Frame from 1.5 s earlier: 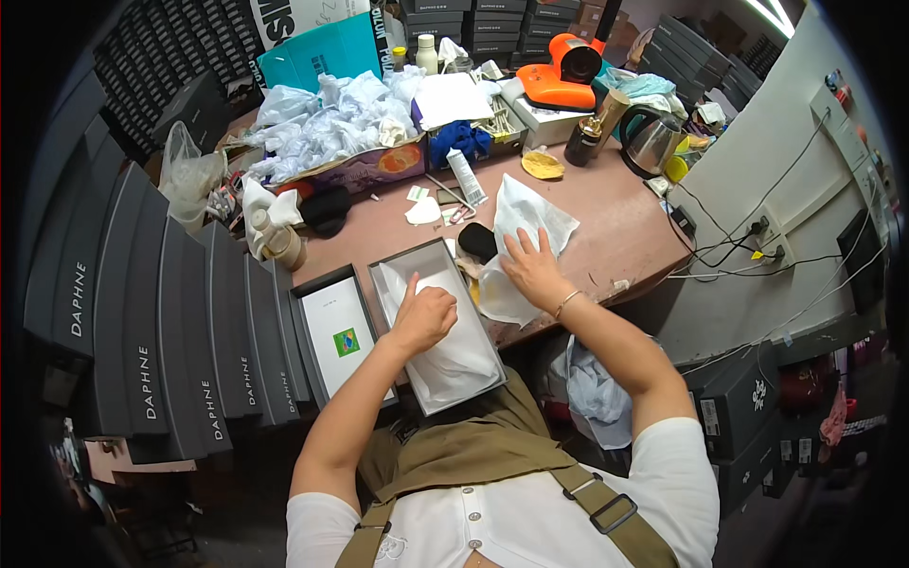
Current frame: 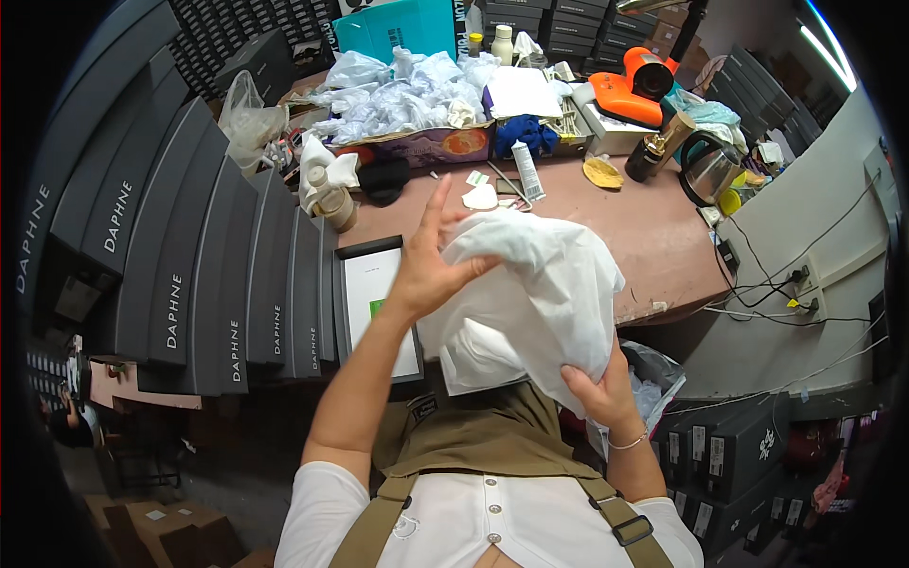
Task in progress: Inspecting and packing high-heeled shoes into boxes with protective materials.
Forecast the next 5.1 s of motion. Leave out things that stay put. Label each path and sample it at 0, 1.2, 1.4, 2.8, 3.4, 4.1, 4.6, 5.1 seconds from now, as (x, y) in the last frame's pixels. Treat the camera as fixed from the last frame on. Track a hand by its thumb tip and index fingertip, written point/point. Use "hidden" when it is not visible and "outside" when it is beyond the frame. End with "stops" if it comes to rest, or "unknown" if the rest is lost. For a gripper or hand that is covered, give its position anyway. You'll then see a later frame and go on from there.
grey shoebox base: (473, 372) (444, 290) (474, 315) (658, 257) stops
grey DAPHNE shoebox lid: (375, 310) (507, 305) (470, 303) (680, 251) stops
shoe wrapped in a white bag: (547, 295) (445, 291) hidden hidden hidden hidden hidden hidden
black oval sponge: (552, 237) (552, 237) (552, 237) (574, 177) (566, 178) (557, 179) stops
yellow and beige cloth pads: (520, 271) (520, 271) (520, 271) (505, 202) (492, 174) stops
grey shoebox base: hidden hidden hidden hidden hidden hidden (436, 306) (469, 311)
grey DAPHNE shoebox lid: hidden hidden hidden hidden hidden hidden (434, 287) (461, 293)
left hand: (498, 259)/(460, 186) (452, 342)/(434, 308) (437, 333)/(428, 317) (509, 217)/(504, 213) (454, 331)/(456, 325) (424, 327)/(419, 306) (418, 319)/(410, 300) (417, 322)/(432, 320)
right hand: (563, 373)/(585, 312) (540, 307)/(548, 282) (494, 302)/(502, 294) (564, 203)/(585, 182) (409, 105)/(397, 41) unknown

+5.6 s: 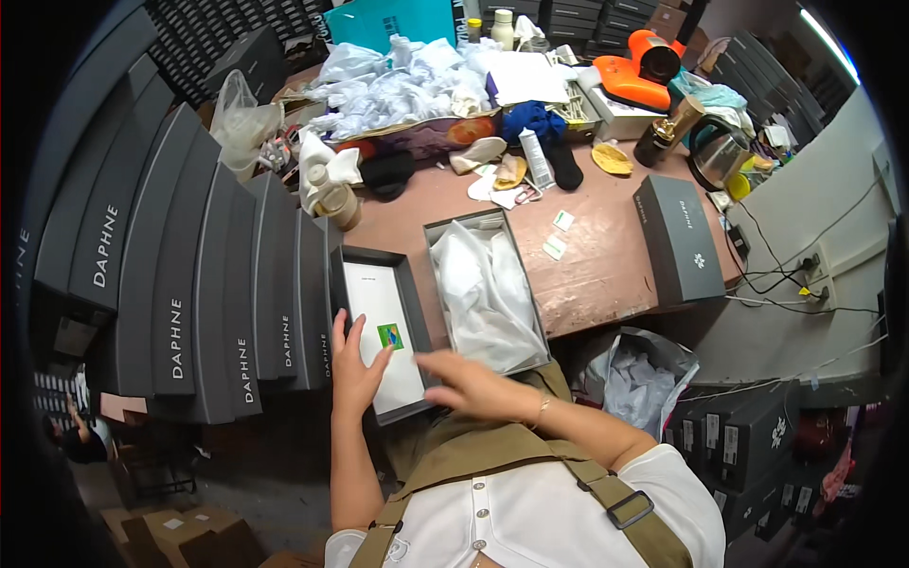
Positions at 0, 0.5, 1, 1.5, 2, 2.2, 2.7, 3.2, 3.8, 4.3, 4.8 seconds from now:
silver glitter high-heeled shoe: hidden hidden hidden (469, 289) (420, 331) (402, 320) (418, 313) (377, 289) (553, 277) (425, 349) (449, 378)
white shoe dust bag: (479, 301) (482, 307) (487, 287) (461, 276) (426, 318) (405, 315) (419, 308) (430, 355) (382, 323) stops
white tissue paper wrap: hidden hidden hidden hidden hidden hidden hidden hidden (498, 253) (401, 288) (421, 311)
left hand: (387, 350)/(361, 319) (504, 279)/(494, 252) (488, 300)/(477, 289) (466, 336)/(491, 325) (379, 374)/(433, 351) (398, 380)/(405, 343) (395, 358)/(432, 338) (395, 374)/(420, 347) (303, 365)/(300, 362) (377, 319)/(425, 301) (397, 349)/(431, 331)
right hand: (430, 396)/(418, 357) (505, 278)/(508, 263) (494, 256)/(501, 257) (490, 279)/(492, 263) (451, 390)/(468, 384) (460, 334)/(458, 312) (448, 374)/(455, 364) (471, 358)/(474, 357) (591, 273)/(583, 261) (467, 417)/(461, 377) (438, 353)/(442, 343)

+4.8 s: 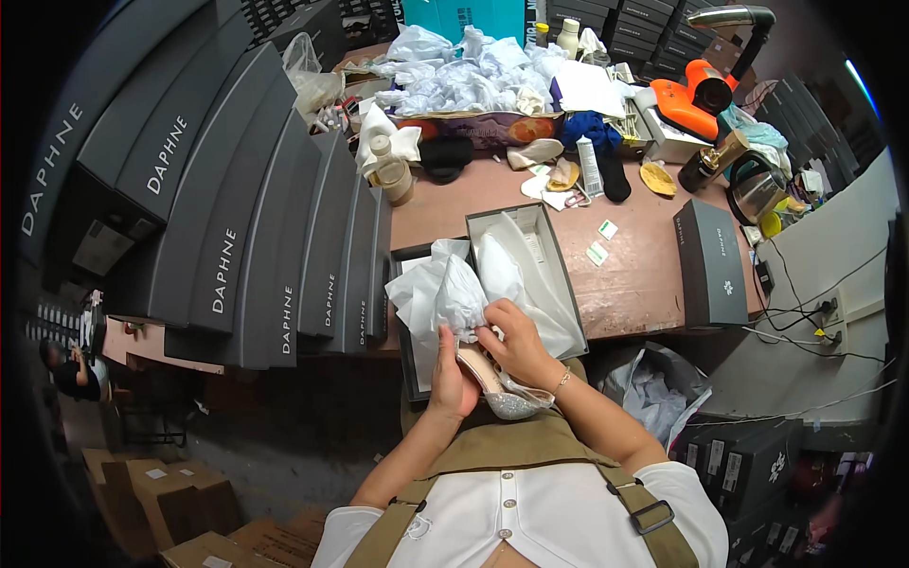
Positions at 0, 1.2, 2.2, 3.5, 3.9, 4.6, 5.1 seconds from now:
silver glitter high-heeled shoe: (484, 362) (529, 348) (504, 356) (458, 383) (447, 380) (445, 357) (448, 344)
white tissue paper wrap: (460, 295) (654, 398) stops
left hand: (439, 326)/(474, 314) (506, 302)/(550, 324) (469, 345)/(484, 323) (450, 380)/(469, 380) (454, 367)/(470, 382) (463, 345)/(498, 329) (480, 332)/(506, 322)
right hand: (478, 336)/(484, 327) (667, 402)/(683, 393) (470, 329)/(482, 312) (507, 363)/(494, 325) (487, 354)/(484, 302) (485, 341)/(474, 310) (482, 383)/(482, 360)

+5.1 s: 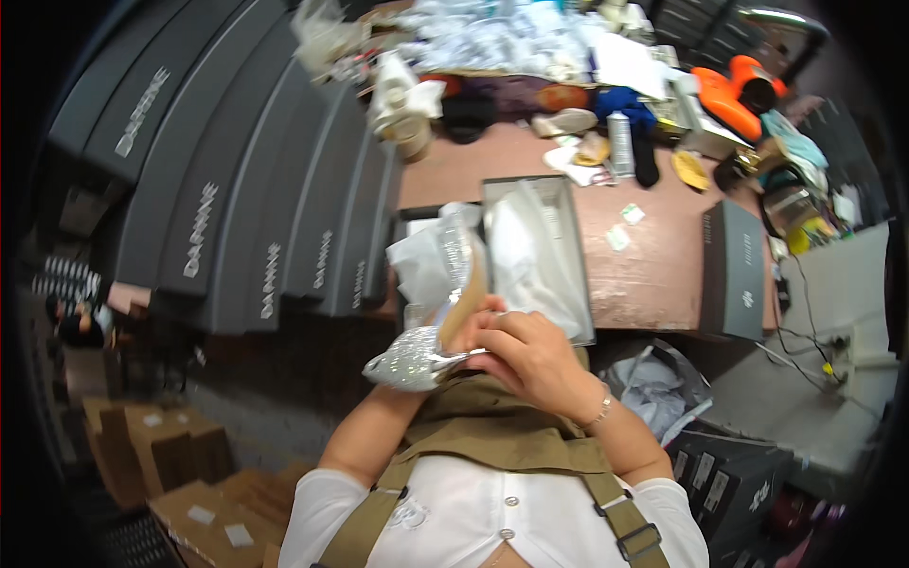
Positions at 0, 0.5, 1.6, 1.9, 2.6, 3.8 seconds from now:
black oval sponge: (645, 159) (645, 159) (512, 300) (481, 304) (509, 284) (616, 212)
silver glitter high-heeled shoe: (443, 319) (459, 213) (482, 270) (495, 295) (501, 317) (446, 246)
silver glitter high-heeled shoe: (523, 263) (523, 263) (523, 263) (523, 263) (523, 263) (457, 262)
white shoe dust bag: (533, 260) (533, 260) (533, 260) (533, 260) (533, 260) (472, 251)
left hand: (480, 310)/(511, 300) (453, 272)/(459, 258) (497, 319)/(495, 286) (482, 343)/(485, 305) (503, 335)/(506, 307) (407, 248)/(430, 229)
right hand: (475, 368)/(477, 342) (561, 213)/(557, 197) (533, 337)/(516, 303) (521, 334)/(483, 317) (528, 324)/(511, 288) (501, 276)/(487, 261)

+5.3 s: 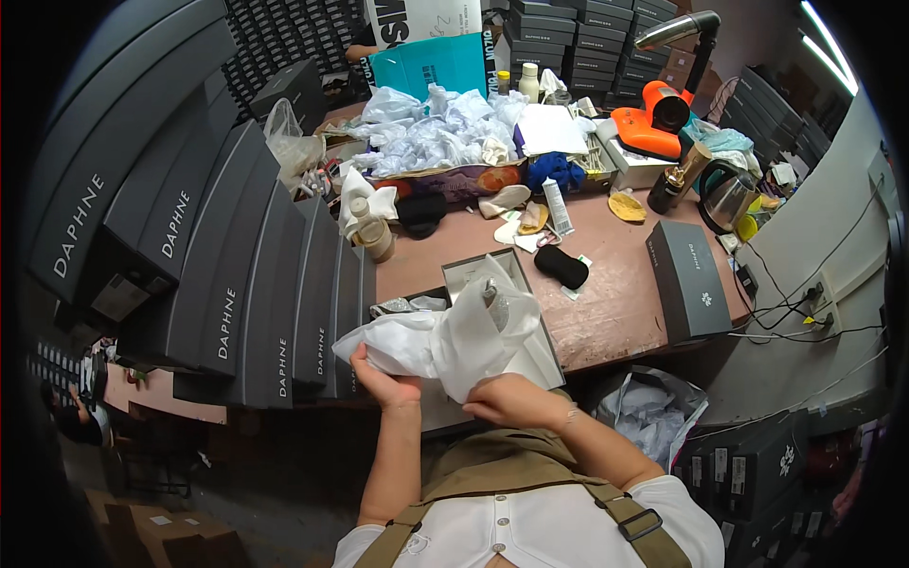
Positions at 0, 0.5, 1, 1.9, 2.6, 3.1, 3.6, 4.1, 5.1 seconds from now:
silver glitter high-heeled shoe: (433, 338) (449, 394) (495, 387) (496, 386) (477, 400) (477, 393) (472, 376) (466, 406) (466, 403)
white shoe dust bag: (454, 335) (455, 406) (488, 402) (487, 294) stops
white tissue paper wrap: hidden hidden hidden (478, 327) (417, 332) (507, 331) (493, 334) stops
left hand: (358, 343)/(377, 320) (367, 368)/(401, 359) (439, 416)/(429, 382) (448, 346)/(493, 339) (440, 358)/(480, 348) (450, 371)/(498, 372) (435, 369)/(472, 350) (415, 347)/(443, 344) (419, 351)/(453, 342)
right hand: (472, 409)/(476, 405) (517, 398)/(501, 348) (559, 378)/(550, 351) (510, 382)/(495, 367) (479, 349)/(454, 325) (502, 333)/(504, 333) (453, 384)/(451, 345) (426, 402)/(440, 376) (438, 429)/(442, 372)

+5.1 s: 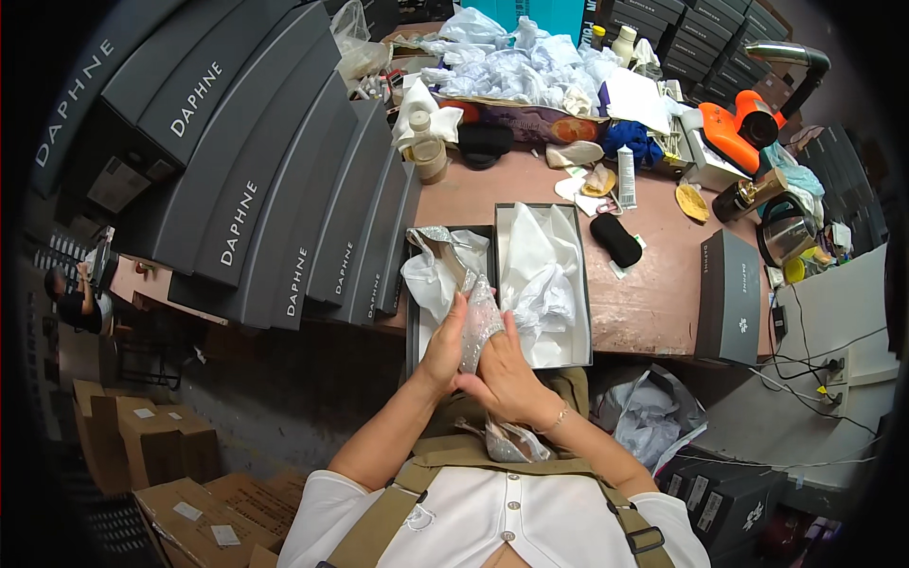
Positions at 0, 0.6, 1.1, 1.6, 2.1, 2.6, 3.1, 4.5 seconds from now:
silver glitter high-heeled shoe: (449, 260) (449, 260) (449, 260) (449, 260) (449, 260) (449, 260) (453, 283) (462, 248)
silver glitter high-heeled shoe: (493, 362) (480, 347) (454, 360) (454, 366) (463, 374) (455, 370) (547, 277) (510, 303)
left hand: (456, 292)/(493, 291) (443, 309)/(491, 311) (450, 331)/(491, 339) (438, 322)/(485, 355) (460, 325)/(492, 366) (474, 323)/(503, 333) (463, 256)/(454, 281) (481, 292)/(491, 287)
right hand: (454, 382)/(474, 320) (460, 380)/(462, 335) (493, 357)/(493, 304) (498, 367)/(489, 320) (510, 345)/(505, 322) (493, 382)/(484, 357) (553, 315)/(562, 316) (529, 328)/(522, 337)

